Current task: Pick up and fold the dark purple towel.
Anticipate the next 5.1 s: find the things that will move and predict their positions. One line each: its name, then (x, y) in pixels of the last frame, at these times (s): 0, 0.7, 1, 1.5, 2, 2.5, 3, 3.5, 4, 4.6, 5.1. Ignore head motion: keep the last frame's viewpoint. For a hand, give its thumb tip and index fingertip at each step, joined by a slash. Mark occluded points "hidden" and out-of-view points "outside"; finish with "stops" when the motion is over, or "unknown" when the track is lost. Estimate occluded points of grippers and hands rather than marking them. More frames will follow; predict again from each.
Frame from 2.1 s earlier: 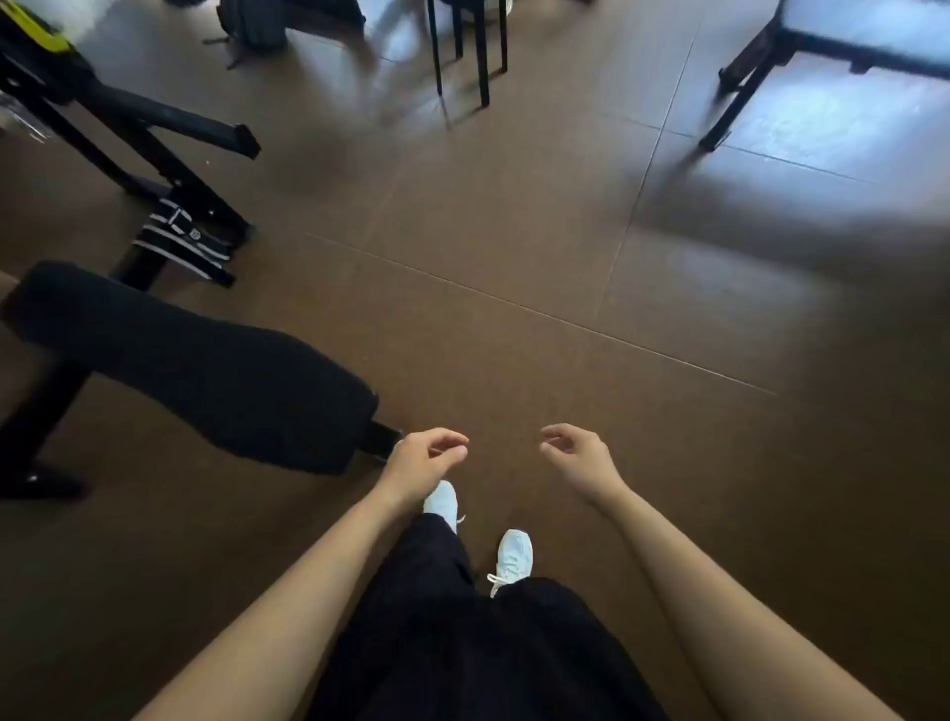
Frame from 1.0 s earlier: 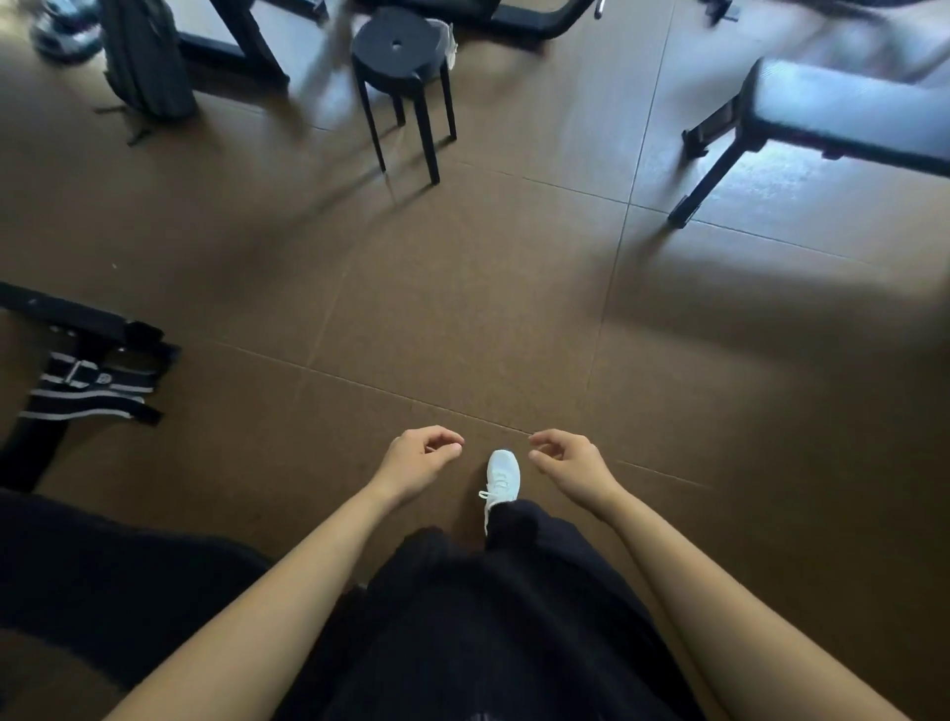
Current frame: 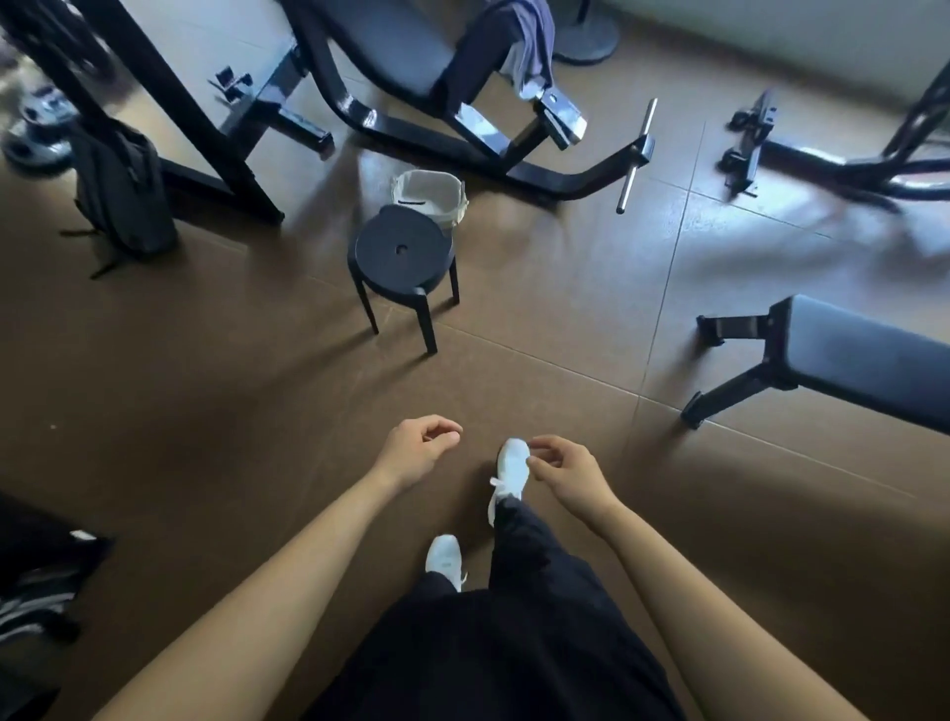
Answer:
dark purple towel: (512, 27) (512, 27) (512, 27) (512, 27) (504, 16) (501, 5) outside (386, 4) (398, 99) (402, 113) (414, 125)
left hand: (455, 440)/(461, 438) (496, 180)/(501, 179) (488, 97)/(493, 97) outside outside outside outside outside (392, 57)/(390, 58) (368, 39)/(364, 44) (396, 90)/(393, 88)
right hand: (531, 463)/(524, 453) (568, 188)/(563, 188) (555, 101)/(553, 105) (531, 7)/(528, 11) outside outside outside outside (411, 85)/(411, 78) (434, 112)/(436, 110) (444, 102)/(448, 96)

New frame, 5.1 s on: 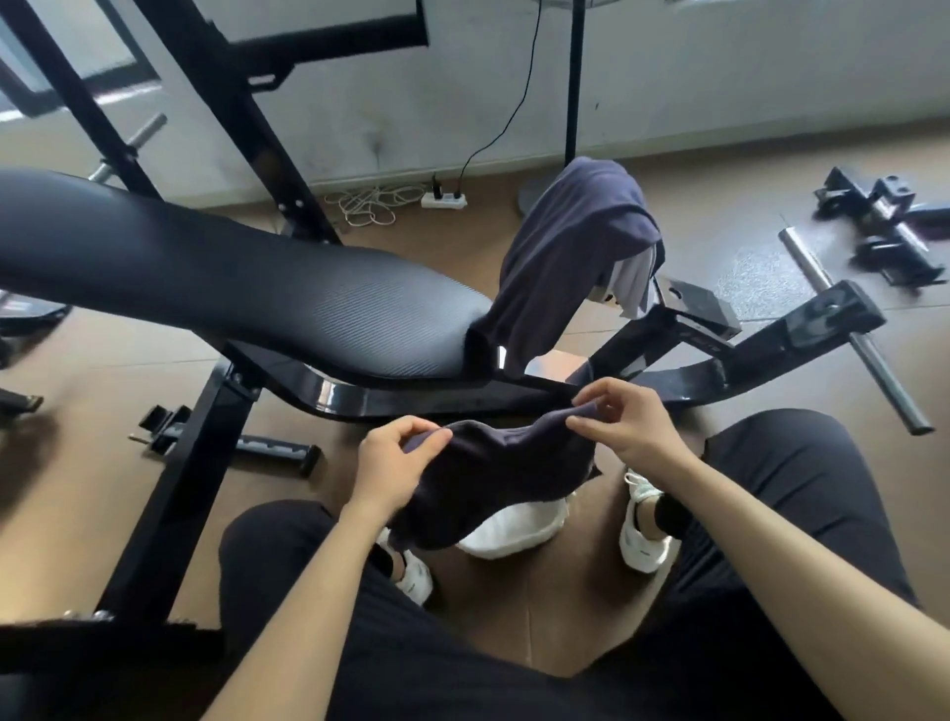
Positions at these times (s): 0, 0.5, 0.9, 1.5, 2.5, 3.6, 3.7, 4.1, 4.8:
dark purple towel: (493, 468) (519, 529) (523, 484) (507, 557) (546, 463) (514, 533) (519, 538) (499, 537) (481, 496)
left hand: (446, 437)/(441, 439) (500, 498)/(499, 471) (477, 501)/(482, 493) (495, 488)/(498, 482) (450, 471)/(454, 463) (496, 485)/(502, 470) (497, 485)/(500, 471) (501, 488)/(505, 473) (420, 444)/(427, 441)
right hand: (568, 425)/(574, 410) (530, 467)/(532, 462) (567, 417)/(569, 415) (509, 491)/(513, 489) (604, 393)/(606, 396) (510, 488)/(516, 480) (515, 485)/(514, 479) (516, 484)/(516, 477) (549, 496)/(550, 486)

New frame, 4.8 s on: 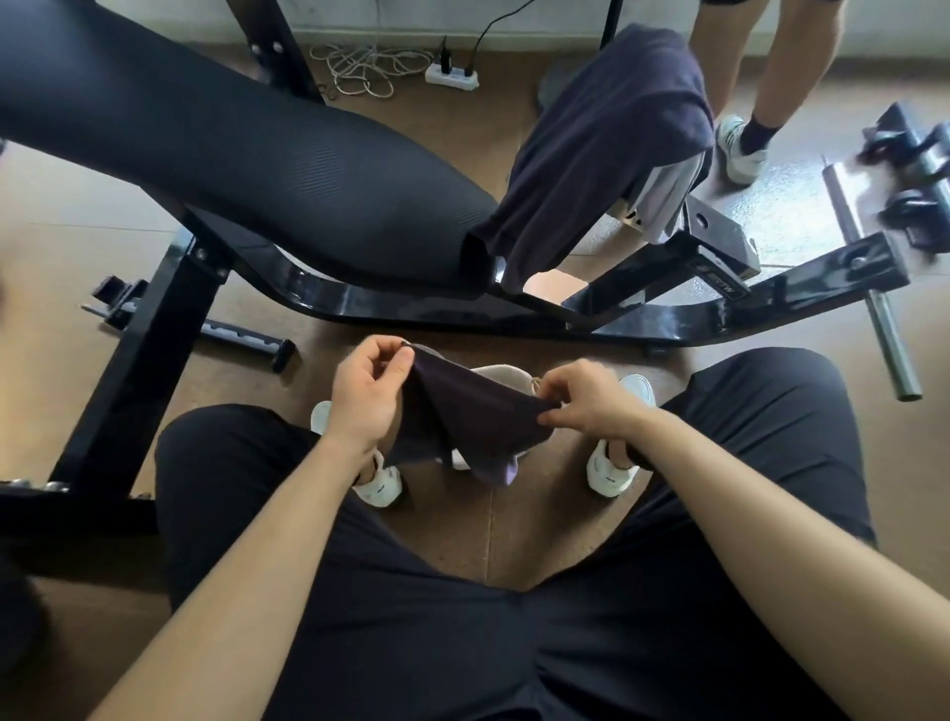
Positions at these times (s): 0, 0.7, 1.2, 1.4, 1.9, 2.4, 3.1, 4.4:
dark purple towel: (468, 413) (446, 381) (412, 350) (410, 357) (418, 406) (430, 400) (438, 469) (479, 467)
left hand: (405, 350)/(413, 348) (347, 358)/(352, 353) (319, 370)/(323, 364) (306, 375)/(309, 368) (301, 393)/(305, 389) (355, 408)/(351, 402) (431, 432)/(430, 421) (421, 462)/(440, 445)
right hand: (536, 420)/(539, 410) (537, 361)/(531, 356) (494, 325)/(493, 317) (494, 322)/(494, 314) (517, 340)/(515, 334) (481, 354)/(482, 356) (443, 439)/(437, 415) (489, 417)/(479, 412)

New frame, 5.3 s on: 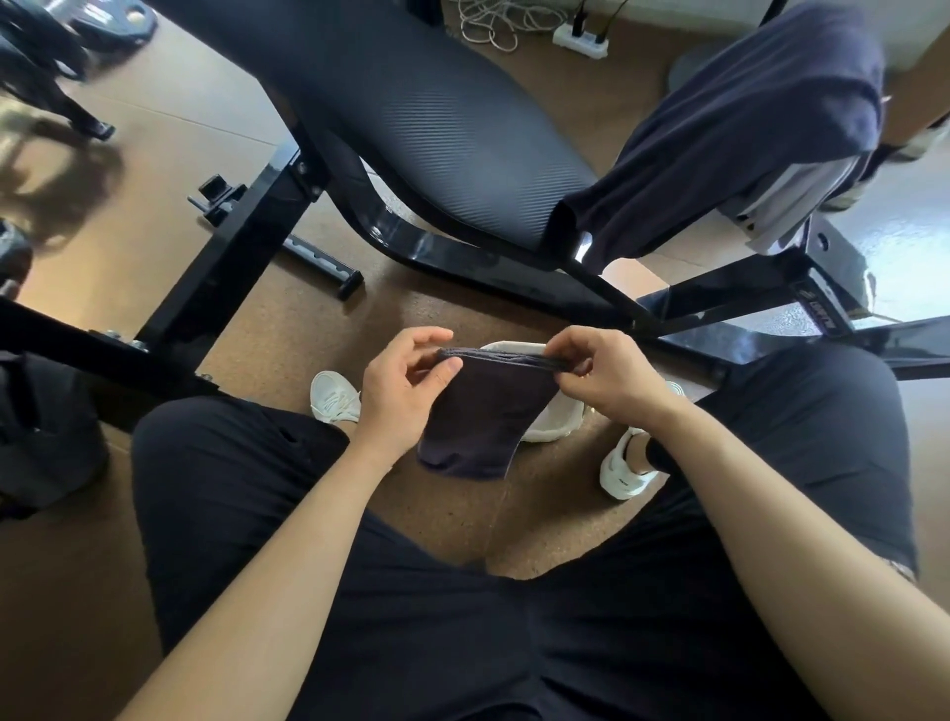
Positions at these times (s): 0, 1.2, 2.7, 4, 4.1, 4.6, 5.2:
dark purple towel: (482, 409) (537, 363) (534, 367) (514, 383) (516, 390) (508, 415) (495, 424)
left hand: (456, 363)/(451, 338) (494, 408)/(487, 405) (422, 369)/(429, 364) (477, 403)/(492, 357) (478, 401)/(482, 352) (485, 398)/(481, 399) (477, 386)/(473, 378)
right hand: (557, 378)/(544, 362) (600, 338)/(561, 284) (634, 340)/(637, 288) (510, 397)/(506, 361) (524, 391)/(513, 360) (527, 386)/(535, 358) (524, 417)/(494, 358)

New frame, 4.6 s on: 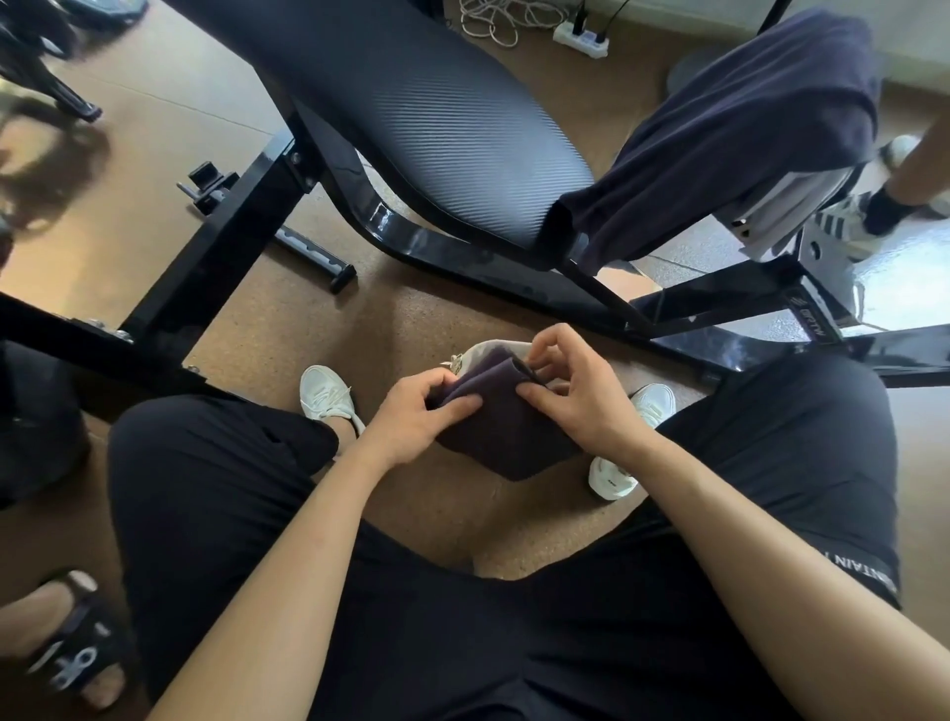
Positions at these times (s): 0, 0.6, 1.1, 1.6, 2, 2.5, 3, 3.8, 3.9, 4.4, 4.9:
dark purple towel: (500, 416) (487, 424) (493, 400) (480, 403) (487, 398) (496, 402) (515, 385) (519, 386) (519, 379) (498, 378) (477, 394)
left hand: (477, 398)/(473, 399) (470, 385)/(465, 377) (443, 361)/(423, 342) (466, 369)/(434, 342) (479, 381)/(460, 343) (483, 382)/(490, 359) (509, 406)/(503, 345) (527, 406)/(513, 348) (527, 400)/(512, 345) (461, 378)/(456, 365) (455, 369)/(455, 362)
right hand: (520, 387)/(529, 360) (516, 419)/(488, 358) (531, 402)/(521, 330) (501, 406)/(494, 340) (500, 405)/(511, 326) (511, 368)/(526, 346) (543, 349)/(562, 329) (519, 391)/(522, 334) (522, 392)/(517, 339) (506, 374)/(501, 347) (480, 398)/(484, 369)

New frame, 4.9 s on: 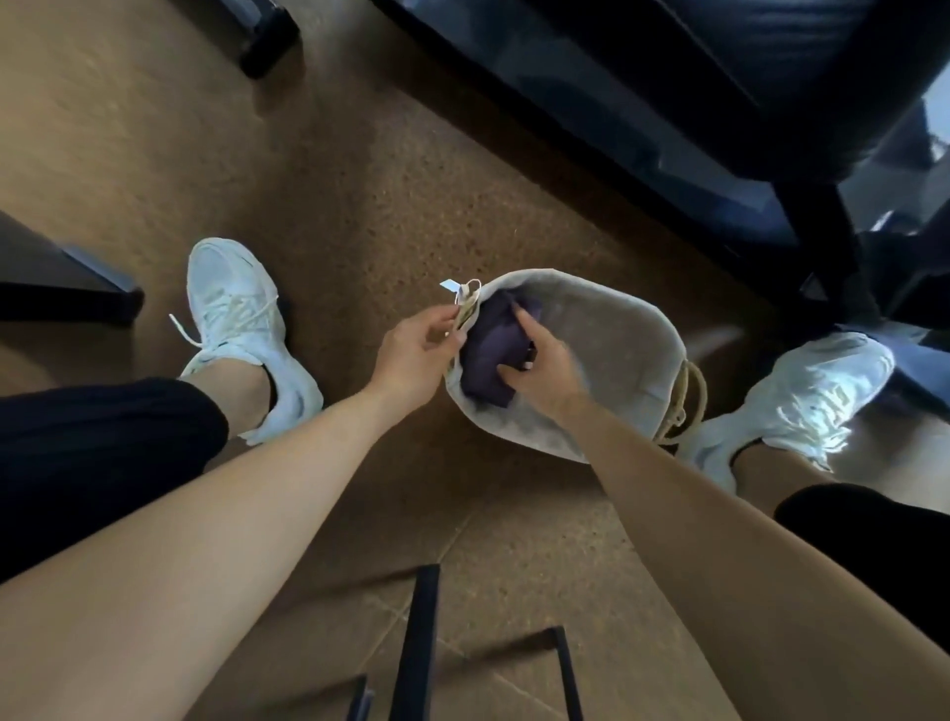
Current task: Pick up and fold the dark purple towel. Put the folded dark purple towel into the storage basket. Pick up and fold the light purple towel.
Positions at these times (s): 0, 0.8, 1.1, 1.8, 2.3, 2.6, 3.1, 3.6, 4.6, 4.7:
left hand: (461, 330)/(464, 308) (459, 335)/(461, 306) (464, 353)/(471, 325) unknown
right hand: (496, 369)/(516, 309) (517, 384)/(524, 307) (604, 389)/(595, 361) unknown

